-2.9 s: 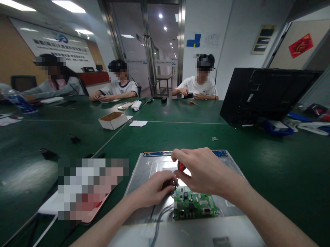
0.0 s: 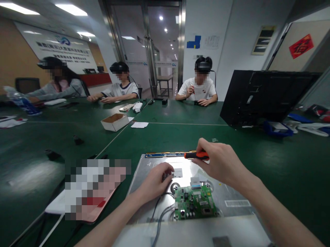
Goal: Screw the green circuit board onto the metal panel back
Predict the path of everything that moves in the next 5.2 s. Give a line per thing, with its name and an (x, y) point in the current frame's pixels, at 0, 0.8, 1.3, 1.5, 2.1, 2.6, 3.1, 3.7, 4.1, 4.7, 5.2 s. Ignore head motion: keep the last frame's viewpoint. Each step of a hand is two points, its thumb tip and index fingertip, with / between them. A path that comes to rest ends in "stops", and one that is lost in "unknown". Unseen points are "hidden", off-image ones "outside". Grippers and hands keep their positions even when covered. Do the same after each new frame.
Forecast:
orange and black screwdriver: (192, 156) (213, 166) (203, 173) (199, 175) (192, 173) (196, 174) (193, 196) (192, 199) (190, 200) (189, 201) (186, 202)
left hand: (171, 177)/(173, 175) (170, 201)/(174, 205) (174, 212)/(179, 218) (174, 212)/(180, 219) (173, 216)/(178, 221) (173, 215)/(177, 219) (174, 216)/(177, 218) (174, 216)/(179, 218) (174, 217)/(179, 220) (174, 216)/(178, 221) (173, 224)/(182, 218)
right hand: (196, 160)/(199, 156) (215, 168)/(219, 169) (206, 175)/(209, 175) (201, 174)/(206, 174) (199, 167)/(204, 165) (203, 165)/(205, 161) (197, 197)/(203, 178) (194, 205)/(195, 181) (189, 210)/(190, 184) (189, 210)/(187, 188) (184, 212)/(184, 188)

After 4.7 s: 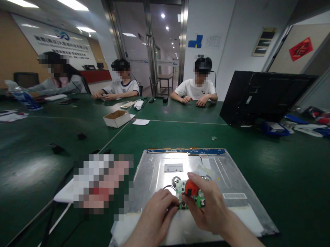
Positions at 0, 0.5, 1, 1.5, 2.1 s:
left hand: (174, 207)/(179, 211) (173, 214)/(182, 209) (170, 226)/(180, 208) stops

